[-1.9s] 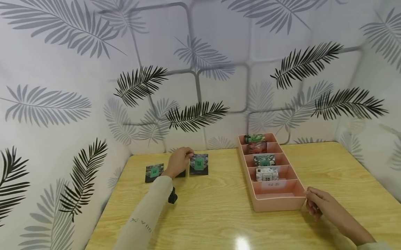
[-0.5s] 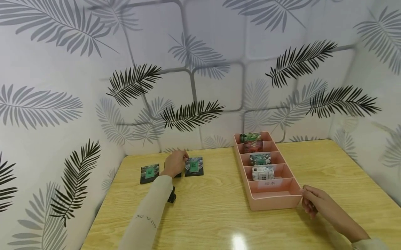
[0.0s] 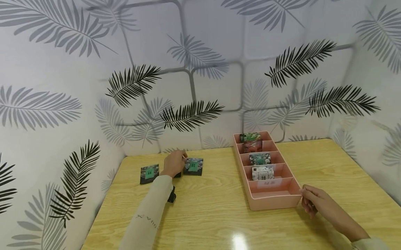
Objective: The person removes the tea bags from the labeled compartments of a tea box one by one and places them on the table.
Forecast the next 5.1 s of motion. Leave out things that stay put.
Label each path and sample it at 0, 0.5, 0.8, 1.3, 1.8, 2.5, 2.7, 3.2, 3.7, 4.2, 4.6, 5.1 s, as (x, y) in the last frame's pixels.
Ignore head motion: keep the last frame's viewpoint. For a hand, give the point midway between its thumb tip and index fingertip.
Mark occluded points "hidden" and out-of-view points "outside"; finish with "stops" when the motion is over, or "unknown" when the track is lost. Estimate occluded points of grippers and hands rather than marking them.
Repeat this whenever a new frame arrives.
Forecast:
left hand: (189, 155) (188, 154) (192, 153) (206, 153) (231, 160) (248, 166) (247, 170) (252, 169) (257, 168) (258, 167) (257, 163) (253, 157)

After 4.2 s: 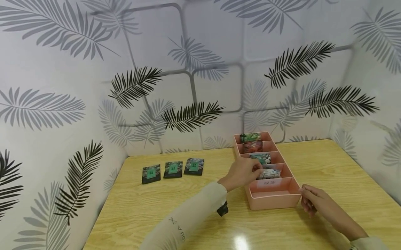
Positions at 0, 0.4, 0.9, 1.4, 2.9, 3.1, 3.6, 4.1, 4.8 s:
white and black tea bag: (269, 174) (268, 172) (265, 168) (263, 167) (236, 160) (233, 160) (225, 161) (220, 162) (216, 163)
left hand: (258, 167) (257, 163) (253, 157) (249, 155) (226, 149) (223, 148) (217, 149) (213, 150) (210, 152)

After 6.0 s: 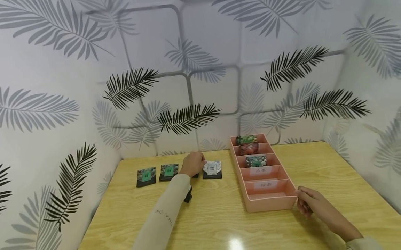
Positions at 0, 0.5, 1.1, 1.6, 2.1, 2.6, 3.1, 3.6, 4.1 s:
left hand: (207, 159) (206, 160) (209, 156) (223, 156) (238, 156) (242, 155) (242, 159) (242, 158) (252, 155)

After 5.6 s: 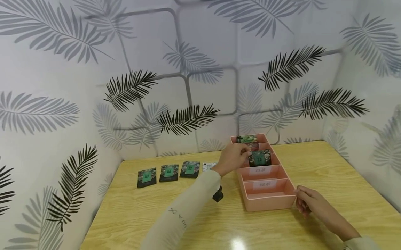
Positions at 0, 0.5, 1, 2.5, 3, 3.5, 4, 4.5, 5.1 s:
teal-label floral tea bag: (259, 158) (253, 156) (242, 160) (175, 194) (160, 199) (145, 202) (141, 203) stops
left hand: (249, 150) (241, 147) (230, 150) (172, 178) (159, 181) (146, 184) (142, 186) (141, 188) (147, 179)

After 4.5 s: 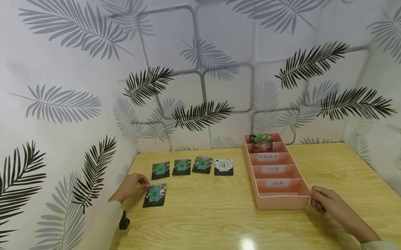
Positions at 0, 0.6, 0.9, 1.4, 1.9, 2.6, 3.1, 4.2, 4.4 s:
left hand: (155, 181) (161, 172) (168, 167) (186, 158) (205, 152) (229, 146) (241, 143) (254, 143) (253, 143)

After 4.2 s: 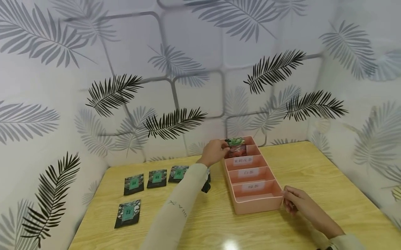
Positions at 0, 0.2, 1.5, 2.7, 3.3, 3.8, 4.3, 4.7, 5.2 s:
red and black tea bag: (237, 151) (237, 151) (237, 150) (231, 149) (231, 148) (227, 150) (220, 155) (214, 160) (207, 164)
left hand: (229, 147) (228, 147) (231, 151) (224, 142) (222, 141) (218, 142) (211, 146) (206, 150) (199, 154)

